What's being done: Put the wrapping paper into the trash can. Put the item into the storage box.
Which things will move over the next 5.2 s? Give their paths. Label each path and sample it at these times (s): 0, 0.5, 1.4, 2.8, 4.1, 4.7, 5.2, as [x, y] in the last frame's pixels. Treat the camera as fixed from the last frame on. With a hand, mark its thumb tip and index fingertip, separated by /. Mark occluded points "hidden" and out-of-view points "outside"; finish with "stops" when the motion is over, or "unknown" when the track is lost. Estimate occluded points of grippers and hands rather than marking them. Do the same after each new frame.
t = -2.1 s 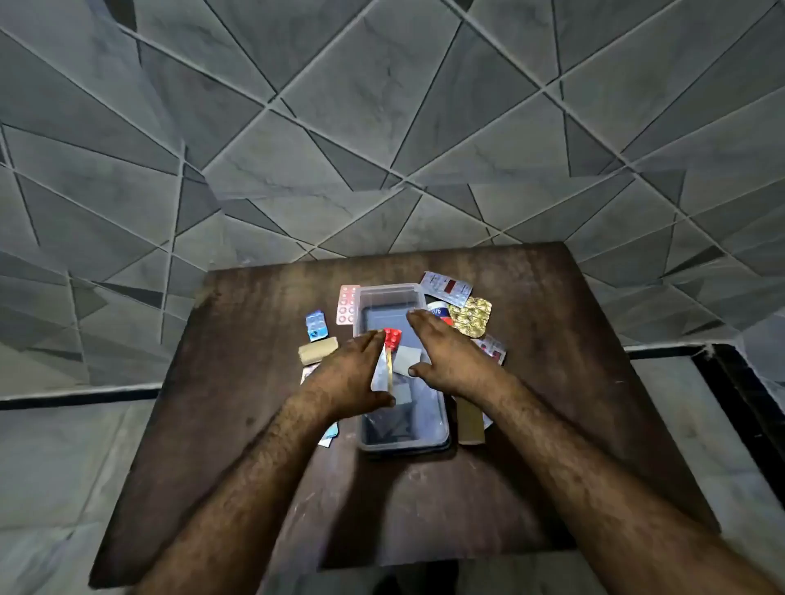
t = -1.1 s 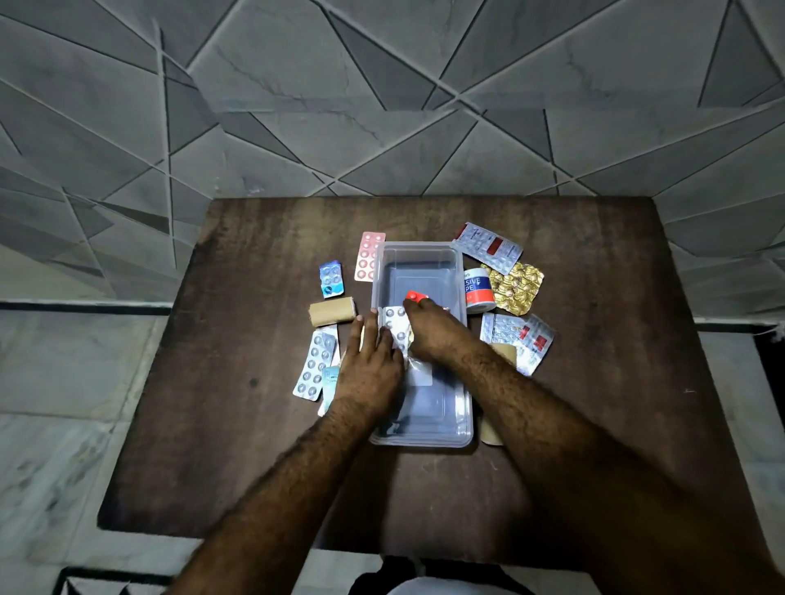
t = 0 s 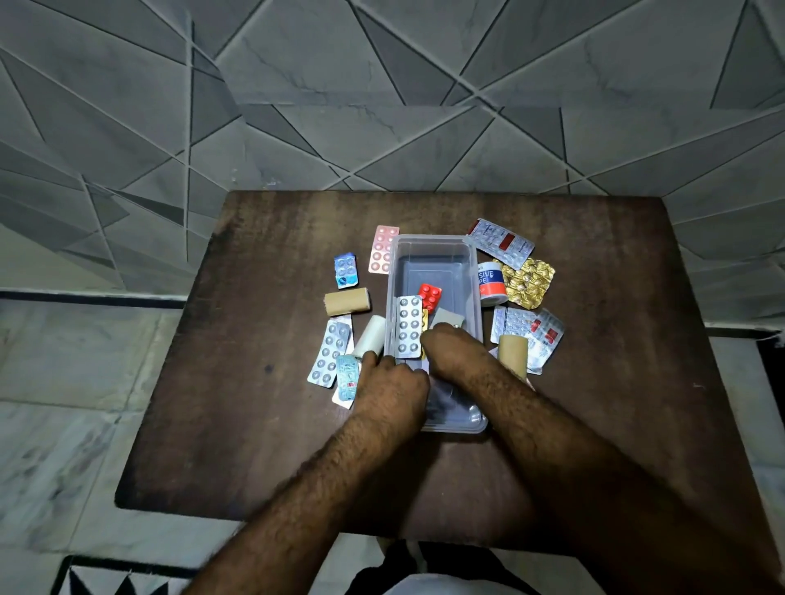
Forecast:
clear plastic wrapper: [446, 320] [465, 339] [504, 381] [762, 476] hidden hidden hidden
yellow paper wrapper: hidden hidden [564, 365] outside outside hidden hidden
left hand: [414, 393]/[409, 378] [413, 387]/[412, 374] [511, 391]/[523, 396] outside outside outside [678, 289]/[652, 222]
right hand: [438, 360]/[429, 347] [437, 338]/[433, 322] [562, 375]/[556, 375] outside outside outside [694, 287]/[719, 252]

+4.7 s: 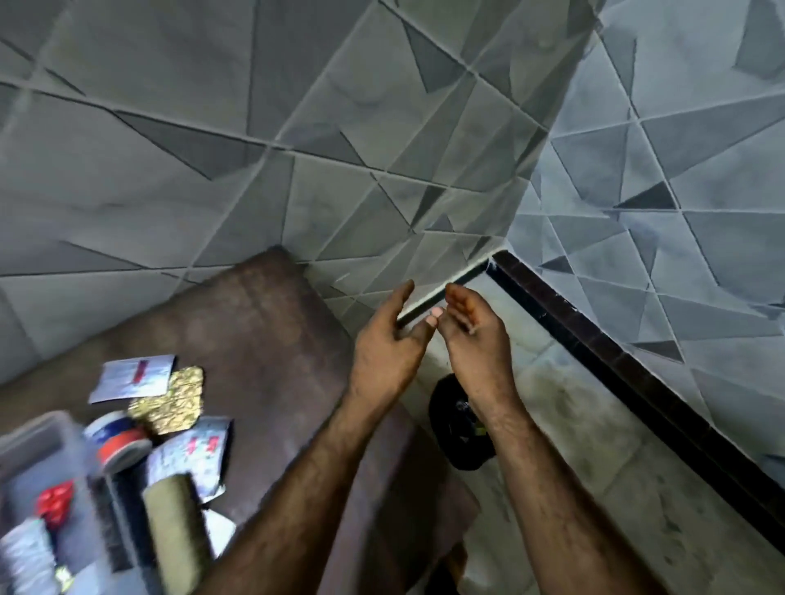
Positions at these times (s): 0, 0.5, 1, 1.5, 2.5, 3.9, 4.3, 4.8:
long tan bandage roll: [178, 534] [178, 534] [178, 534] [178, 534] [182, 532] [96, 591] [107, 590] [107, 590]
adhesive tape spool: [119, 442] [119, 442] [119, 442] [119, 442] [119, 442] [119, 442] [119, 442] [101, 444]
left hand: [436, 312]/[412, 276] outside/[3, 379] outside outside outside outside/[7, 593] outside outside
right hand: [435, 309]/[443, 283] [93, 413]/[109, 361] outside/[10, 518] [61, 559]/[65, 527] [127, 552]/[165, 466] outside/[45, 577] [100, 468]/[103, 425] [100, 469]/[67, 420]

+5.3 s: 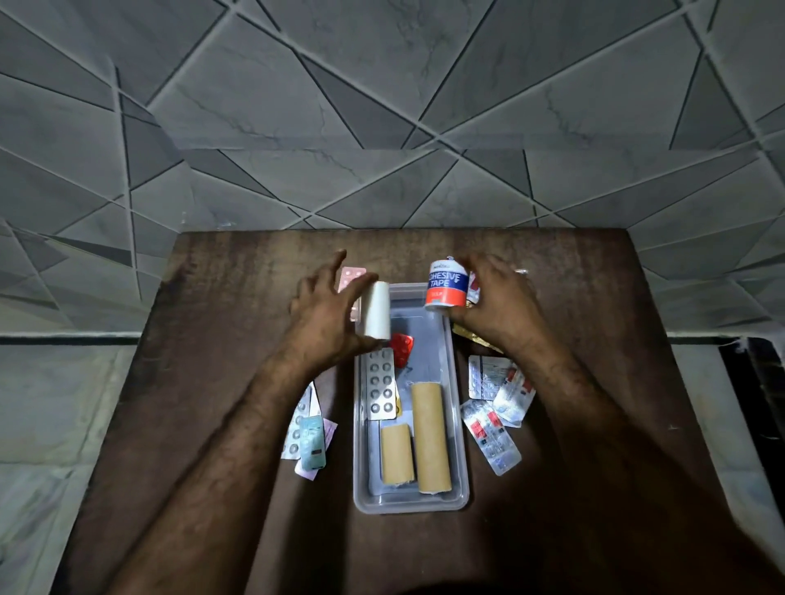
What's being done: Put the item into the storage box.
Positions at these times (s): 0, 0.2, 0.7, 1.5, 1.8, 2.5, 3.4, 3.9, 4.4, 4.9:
white gauze roll: [377, 310] [386, 316] [383, 328] stops
adhesive tape spool: [446, 285] [422, 310] [416, 319] stops
pink blister pack: [352, 285] [352, 285] [352, 285] [353, 285] [353, 286] [346, 281] [379, 365] [378, 378] stops
large silver blister pack with red stripe: [473, 290] [473, 290] [473, 290] [458, 278] [458, 278] [471, 273] [406, 358] [411, 368] stops
silver pill strip with red marks: [514, 396] [514, 396] [514, 396] [514, 396] [514, 396] [514, 396] [514, 396] [514, 396] [518, 381] [513, 387]
left hand: [377, 344]/[369, 272] [387, 345]/[387, 280] [387, 352]/[386, 295] [354, 298]/[338, 299] [351, 300]/[337, 295] [349, 292]/[338, 295] [381, 380]/[372, 371] [310, 384]/[294, 380] [317, 419]/[289, 417] [315, 424]/[297, 421]
right hand: [441, 308]/[457, 259] [416, 329]/[424, 281] [410, 337]/[416, 291] [460, 305]/[478, 281] [467, 299]/[477, 281] [455, 294]/[488, 284] [385, 387]/[420, 356] [490, 365]/[499, 363] [491, 393]/[539, 384] [517, 394]/[522, 382]

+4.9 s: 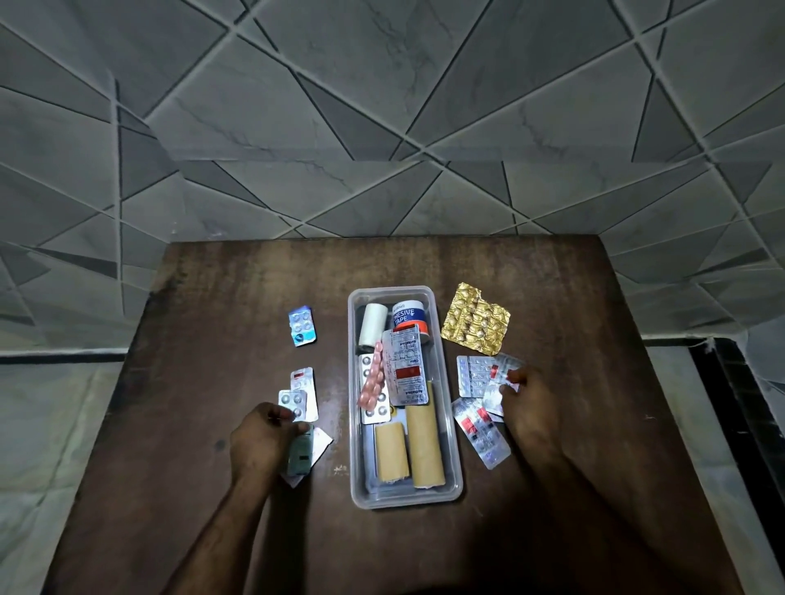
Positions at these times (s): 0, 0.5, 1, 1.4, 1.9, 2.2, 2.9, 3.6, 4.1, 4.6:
teal blister pack: [299, 450] [332, 409] [380, 433] [371, 458] [371, 442] stops
silver pill strip with red marks: [500, 383] [467, 350] [410, 414] [400, 417] [402, 417] [402, 417] [402, 417] [402, 417] hidden hidden
silver pill strip with red marks: [482, 433] [482, 433] [482, 433] [482, 433] [479, 433] [479, 425] [475, 433] [456, 392] [417, 433] [406, 430]
silver ten-pill blister pack: [292, 407] [292, 407] [292, 407] [292, 407] [291, 411] [294, 416] [286, 425] [348, 404] [383, 439] [391, 440]
left hand: [311, 426]/[292, 423] [323, 392]/[319, 379] [377, 408]/[374, 398] [378, 410]/[376, 393] [302, 426]/[281, 419] [309, 440]/[287, 428] [297, 433]/[278, 425] [339, 412]/[336, 412] [373, 451]/[368, 449] [309, 384]/[299, 392]
right hand: [504, 389]/[509, 378] [478, 354]/[475, 346] [427, 412]/[413, 406] [420, 412]/[415, 406] [485, 417]/[487, 416] [471, 446]/[487, 429] [481, 435]/[484, 424] [467, 392]/[469, 393] [431, 430]/[433, 433] [472, 382]/[477, 380]

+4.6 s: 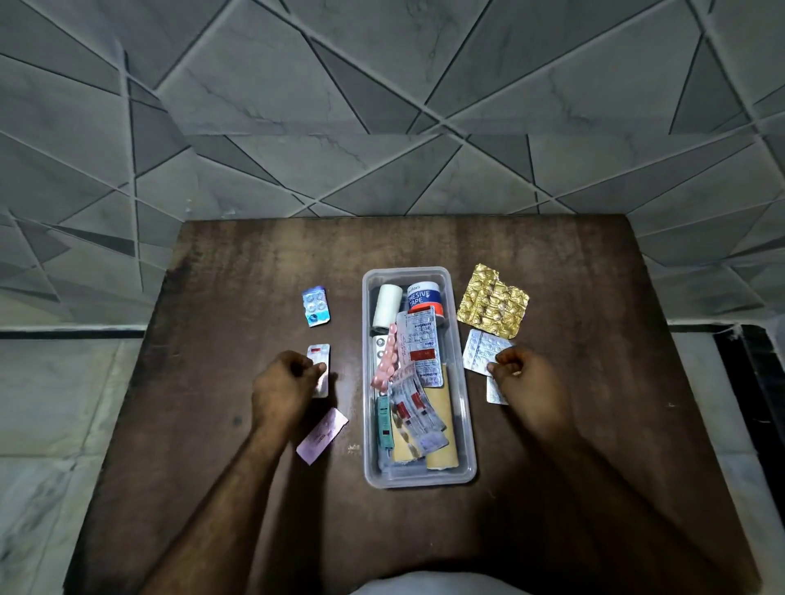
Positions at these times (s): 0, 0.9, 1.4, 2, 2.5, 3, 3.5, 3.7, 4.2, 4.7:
narrow white strip of orange pills: [319, 369] [319, 359] [381, 296] [372, 301] stops
square silver blister pack: [486, 353] [492, 345] [425, 288] [412, 294] stops
small blue blister pack: [316, 305] [316, 305] [316, 305] [316, 300] [316, 296] [313, 308] [321, 311] [360, 326] [404, 395] [396, 405]
gold blister pack: [493, 302] [493, 302] [493, 302] [493, 302] [478, 293] [485, 309] [508, 282] [483, 283] [421, 336] [408, 348]
left hand: [323, 365]/[313, 373] [316, 361]/[314, 362] [376, 300]/[372, 296] [348, 287]/[345, 292] [336, 303]/[314, 303] [326, 319]/[305, 308] [338, 318]/[314, 304] [376, 335]/[354, 317] [418, 402]/[391, 379] [413, 399]/[402, 388]
right hand: [488, 366]/[493, 364] [500, 349]/[501, 346] [445, 296]/[447, 285] [468, 288]/[468, 282] [469, 330]/[496, 300] [492, 333]/[517, 309] [531, 291]/[536, 283] [509, 284]/[508, 273] [435, 310]/[425, 306] [424, 332]/[414, 322]

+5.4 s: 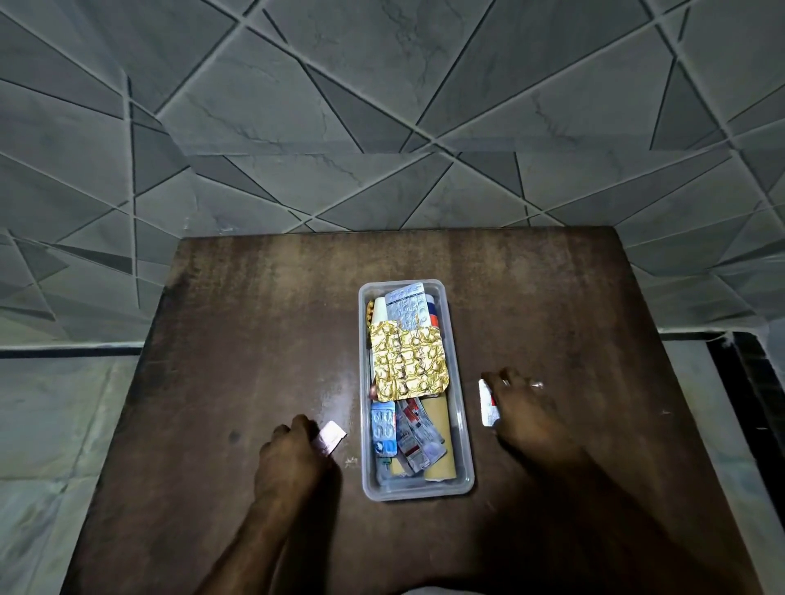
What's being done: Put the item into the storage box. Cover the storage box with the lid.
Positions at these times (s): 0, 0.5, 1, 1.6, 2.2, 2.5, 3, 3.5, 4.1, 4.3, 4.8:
lilac pill strip: [329, 438] [330, 402] [392, 424] [382, 436] [382, 436] [382, 436] [382, 436] [382, 436] hidden hidden hidden
small silver blister pack with red mark: [489, 402] [494, 376] [430, 423] [435, 425] [435, 425] [435, 425] [435, 425] [435, 425] hidden hidden hidden
blue-grey plastic lid: hidden hidden hidden hidden hidden [464, 416] [499, 358] [491, 350] [432, 373] [428, 374] [420, 380]
left hand: [326, 448]/[312, 435] [348, 415]/[318, 410] [413, 431]/[376, 402] [377, 405]/[345, 381] [364, 416]/[365, 398] [352, 411]/[352, 387] [358, 406]/[359, 384] [378, 392]/[366, 373] [404, 368]/[401, 373] [390, 374]/[387, 369] [375, 377]/[371, 371]
right hand: [497, 424]/[485, 375] [479, 398]/[500, 339] [429, 446]/[426, 366] [474, 396]/[480, 372] [457, 408]/[456, 413] [454, 402]/[457, 400] [526, 365]/[527, 360] [487, 357]/[494, 346] [396, 399]/[398, 385] [439, 377]/[438, 367] [459, 389]/[464, 370]

